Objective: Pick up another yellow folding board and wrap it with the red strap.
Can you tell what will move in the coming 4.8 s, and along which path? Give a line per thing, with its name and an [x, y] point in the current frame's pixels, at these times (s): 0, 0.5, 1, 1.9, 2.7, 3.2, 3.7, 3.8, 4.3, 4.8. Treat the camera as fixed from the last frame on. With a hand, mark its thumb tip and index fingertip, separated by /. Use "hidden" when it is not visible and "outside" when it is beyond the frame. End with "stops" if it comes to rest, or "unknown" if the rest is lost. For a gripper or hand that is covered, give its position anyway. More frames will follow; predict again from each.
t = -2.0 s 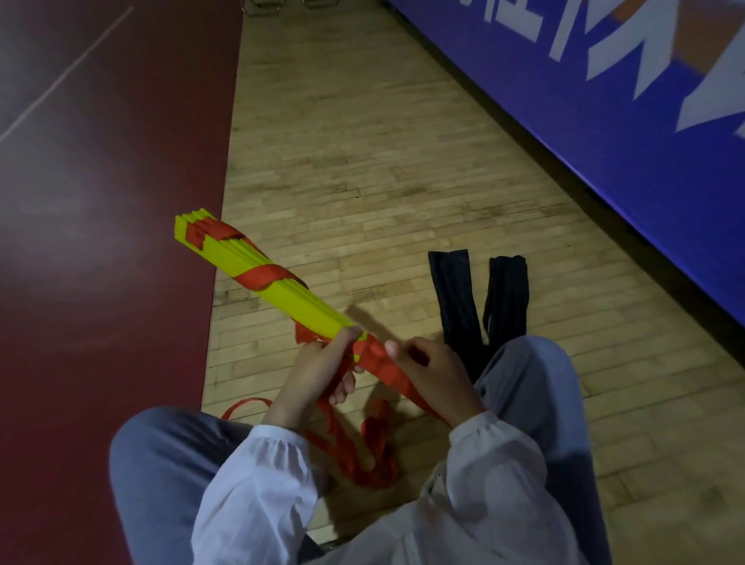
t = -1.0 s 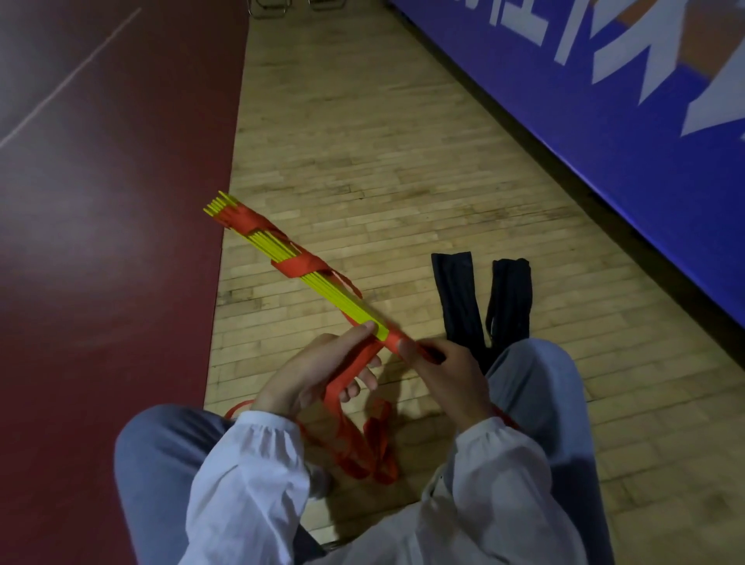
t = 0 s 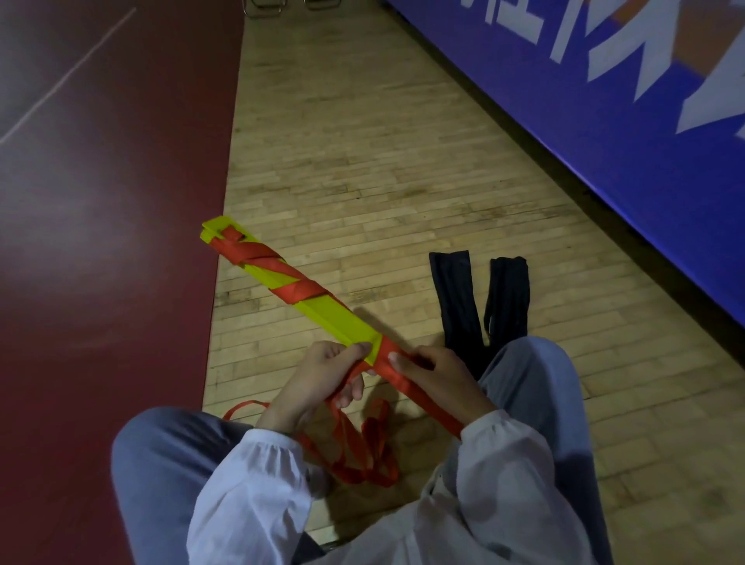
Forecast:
yellow folding board with red strap: [368, 344] [370, 335] [370, 344] [373, 346] [369, 338] [369, 344] [371, 343] [371, 344] [382, 351] [380, 355]
left hand: [370, 342]/[372, 388] [370, 334]/[376, 371] [372, 324]/[371, 368] [373, 333]/[373, 371] [369, 323]/[377, 366] [364, 338]/[373, 372] [376, 340]/[380, 368] [373, 330]/[379, 371] [367, 320]/[375, 371] [361, 329]/[372, 371]
right hand: [388, 354]/[395, 368] [386, 351]/[407, 357] [379, 363]/[407, 357] [396, 341]/[395, 393] [384, 349]/[402, 346] [402, 331]/[404, 356] [394, 353]/[404, 359] [391, 356]/[407, 354] [386, 362]/[414, 352] [387, 353]/[408, 357]

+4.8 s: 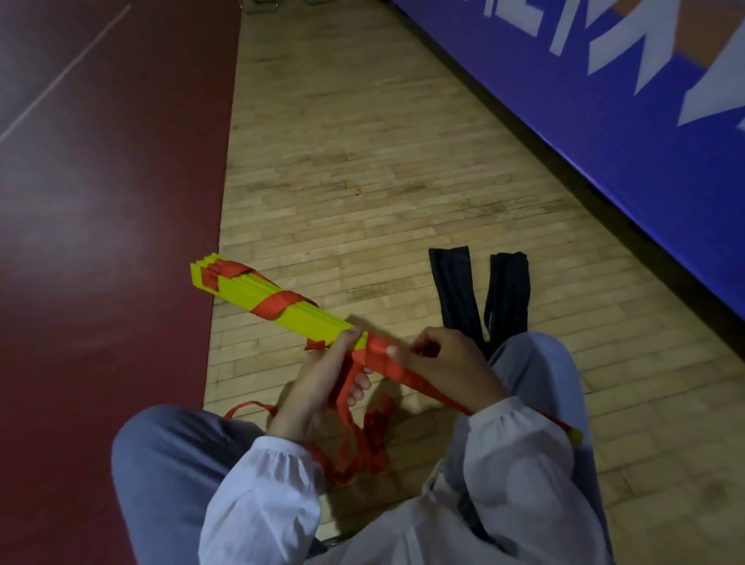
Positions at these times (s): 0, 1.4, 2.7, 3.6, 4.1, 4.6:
yellow folding board with red strap: [380, 352] [387, 332] [393, 350] [390, 357] [400, 344] [400, 345]
left hand: [360, 326]/[372, 369] [372, 312]/[381, 351] [367, 314]/[377, 366] [377, 330]/[381, 370] [382, 329]/[386, 371] [376, 320]/[383, 357]
right hand: [387, 350]/[407, 354] [395, 337]/[408, 333] [390, 360]/[411, 345] [393, 344]/[393, 365] [398, 343]/[402, 350] [385, 356]/[405, 339]

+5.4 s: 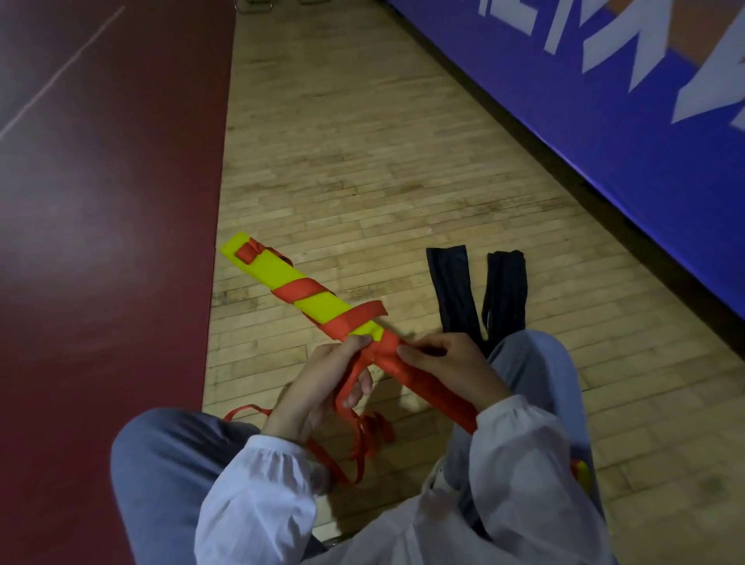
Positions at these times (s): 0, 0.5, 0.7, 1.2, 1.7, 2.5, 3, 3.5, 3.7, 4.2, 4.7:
left hand: [371, 335]/[370, 384] [340, 302]/[382, 370] [365, 311]/[381, 364] [368, 321]/[383, 365] [371, 317]/[389, 358] [363, 330]/[375, 354] [369, 340]/[377, 378] [368, 326]/[386, 367] [369, 316]/[385, 362] [367, 318]/[380, 363] [368, 333]/[378, 364]
right hand: [397, 346]/[401, 345] [388, 354]/[404, 342] [387, 358]/[406, 343] [401, 336]/[405, 368] [395, 336]/[402, 372] [383, 354]/[405, 340] [400, 340]/[406, 354] [394, 346]/[406, 337] [394, 346]/[408, 334] [388, 355]/[407, 340] [405, 335]/[401, 366]

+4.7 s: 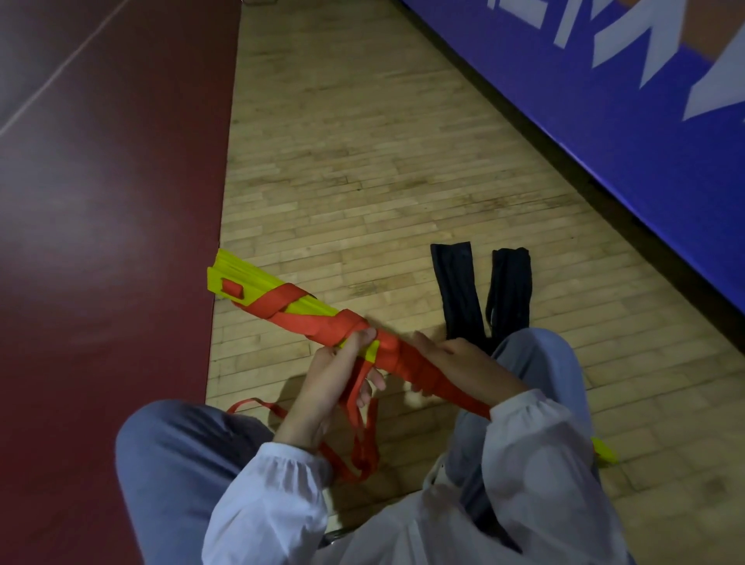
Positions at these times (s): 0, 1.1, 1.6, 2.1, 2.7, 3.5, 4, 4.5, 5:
yellow folding board with red strap: [403, 359] [403, 343] [401, 350] [410, 346] [401, 344] [401, 343] [407, 346] [403, 339] [405, 346]
left hand: [373, 328]/[383, 360] [365, 323]/[379, 347] [372, 332]/[387, 363] [352, 305]/[384, 362] [358, 306]/[378, 344] [360, 304]/[386, 340] [346, 291]/[396, 347] [359, 309]/[377, 340] [365, 322]/[383, 356]
right hand: [410, 331]/[406, 362] [392, 348]/[415, 334] [406, 335]/[410, 350] [406, 334]/[419, 334] [398, 349]/[416, 339] [407, 327]/[419, 360] [396, 339]/[412, 337] [392, 342]/[414, 328] [397, 339]/[411, 346]

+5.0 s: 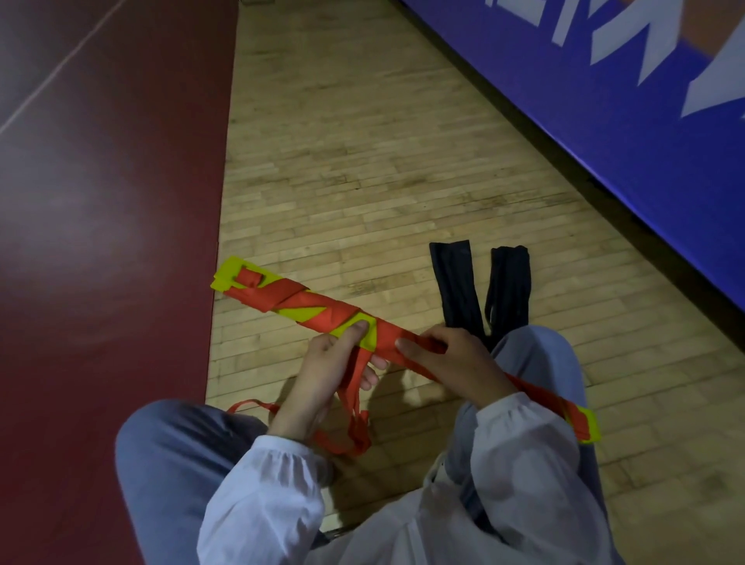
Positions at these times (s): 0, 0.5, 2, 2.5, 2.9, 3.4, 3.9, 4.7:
yellow folding board with red strap: [404, 345] [409, 344] [403, 343] [414, 343] [418, 341] [407, 340] [408, 338] [422, 333]
left hand: [363, 321]/[382, 355] [365, 313]/[385, 344] [360, 310]/[376, 345] [358, 300]/[384, 352] [343, 295]/[380, 350] [350, 317]/[372, 339] [356, 320]/[377, 345] [362, 290]/[382, 338]
right hand: [396, 338]/[410, 344] [395, 336]/[410, 342] [407, 325]/[414, 354] [408, 329]/[415, 351] [403, 333]/[417, 333] [391, 351]/[415, 331] [403, 327]/[412, 338] [402, 331]/[426, 321]

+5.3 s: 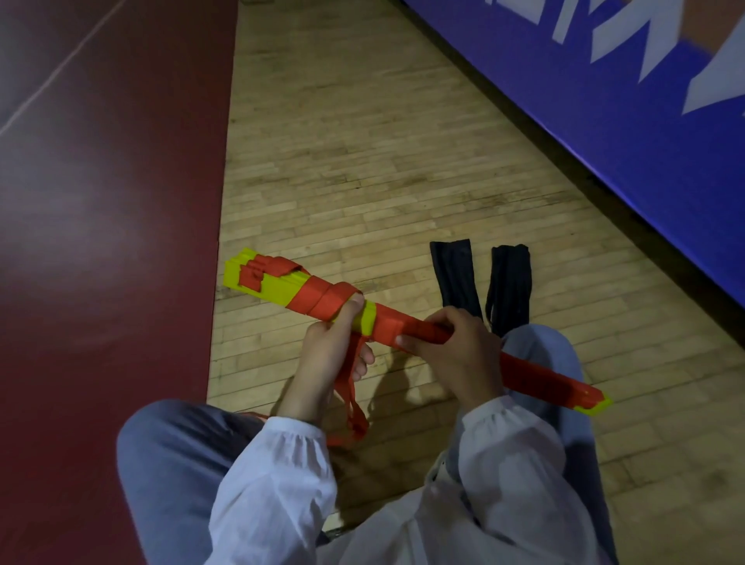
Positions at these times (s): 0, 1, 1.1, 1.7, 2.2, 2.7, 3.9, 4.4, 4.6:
yellow folding board with red strap: [412, 332] [419, 336] [418, 336] [418, 336] [420, 341] [426, 344] [421, 344] [426, 342] [429, 337]
left hand: [362, 294]/[373, 337] [368, 302]/[385, 348] [366, 301]/[381, 347] [359, 308]/[376, 342] [357, 314]/[379, 352] [342, 289]/[386, 341] [365, 307]/[378, 336] [363, 303]/[382, 355] [362, 303]/[380, 348]
right hand: [395, 335]/[422, 326] [410, 328]/[416, 333] [405, 330]/[417, 326] [394, 342]/[416, 325] [406, 331]/[416, 337] [404, 339]/[424, 335] [415, 318]/[418, 350] [414, 323]/[416, 342] [410, 318]/[419, 333]

